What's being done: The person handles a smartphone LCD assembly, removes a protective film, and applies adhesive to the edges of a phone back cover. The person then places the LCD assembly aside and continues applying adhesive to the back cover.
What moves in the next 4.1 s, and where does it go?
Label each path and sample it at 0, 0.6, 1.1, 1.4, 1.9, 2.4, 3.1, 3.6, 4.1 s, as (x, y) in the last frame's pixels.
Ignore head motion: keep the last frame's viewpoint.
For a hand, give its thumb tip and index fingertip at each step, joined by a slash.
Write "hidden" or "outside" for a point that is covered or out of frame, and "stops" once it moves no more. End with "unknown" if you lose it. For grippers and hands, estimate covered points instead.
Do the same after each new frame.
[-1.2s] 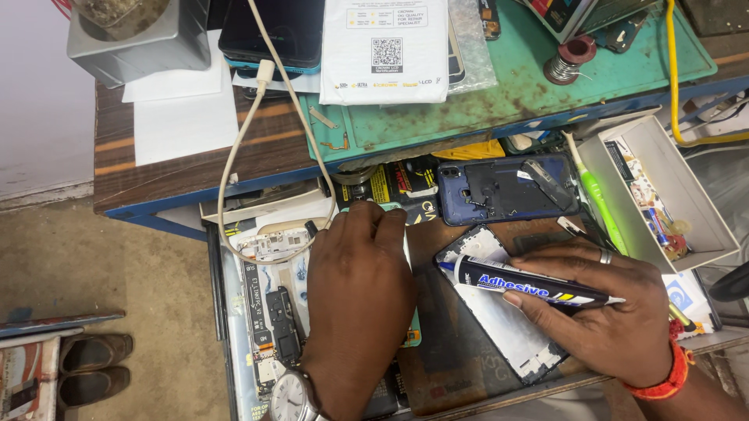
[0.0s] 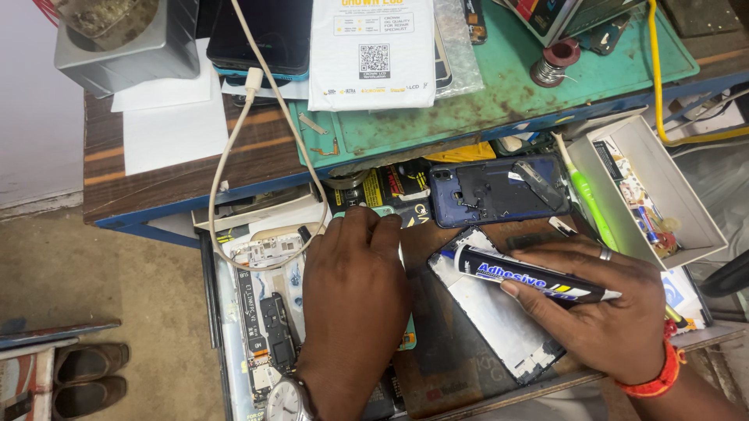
black and white adhesive tube: (530, 277) (531, 277) (539, 274) (537, 274) (555, 265) (568, 294) (570, 302) (570, 299) (568, 308)
small blue adhesive cap: hidden hidden hidden hidden hidden (434, 235) (451, 256) (454, 254) (444, 248)
left hand: (385, 256)/(393, 224) (386, 260)/(393, 226) (387, 262)/(397, 225) (391, 257)/(398, 211) (404, 246)/(409, 224) (444, 240)/(446, 240) (468, 262)/(466, 259) (469, 260)/(468, 257) (460, 255)/(453, 249)
right hand: (513, 285)/(522, 253) (512, 287)/(522, 254) (519, 285)/(529, 251) (516, 285)/(527, 252) (540, 279)/(546, 246) (607, 292)/(574, 275) (600, 301)/(571, 286) (600, 301)/(569, 285) (573, 331)/(582, 312)

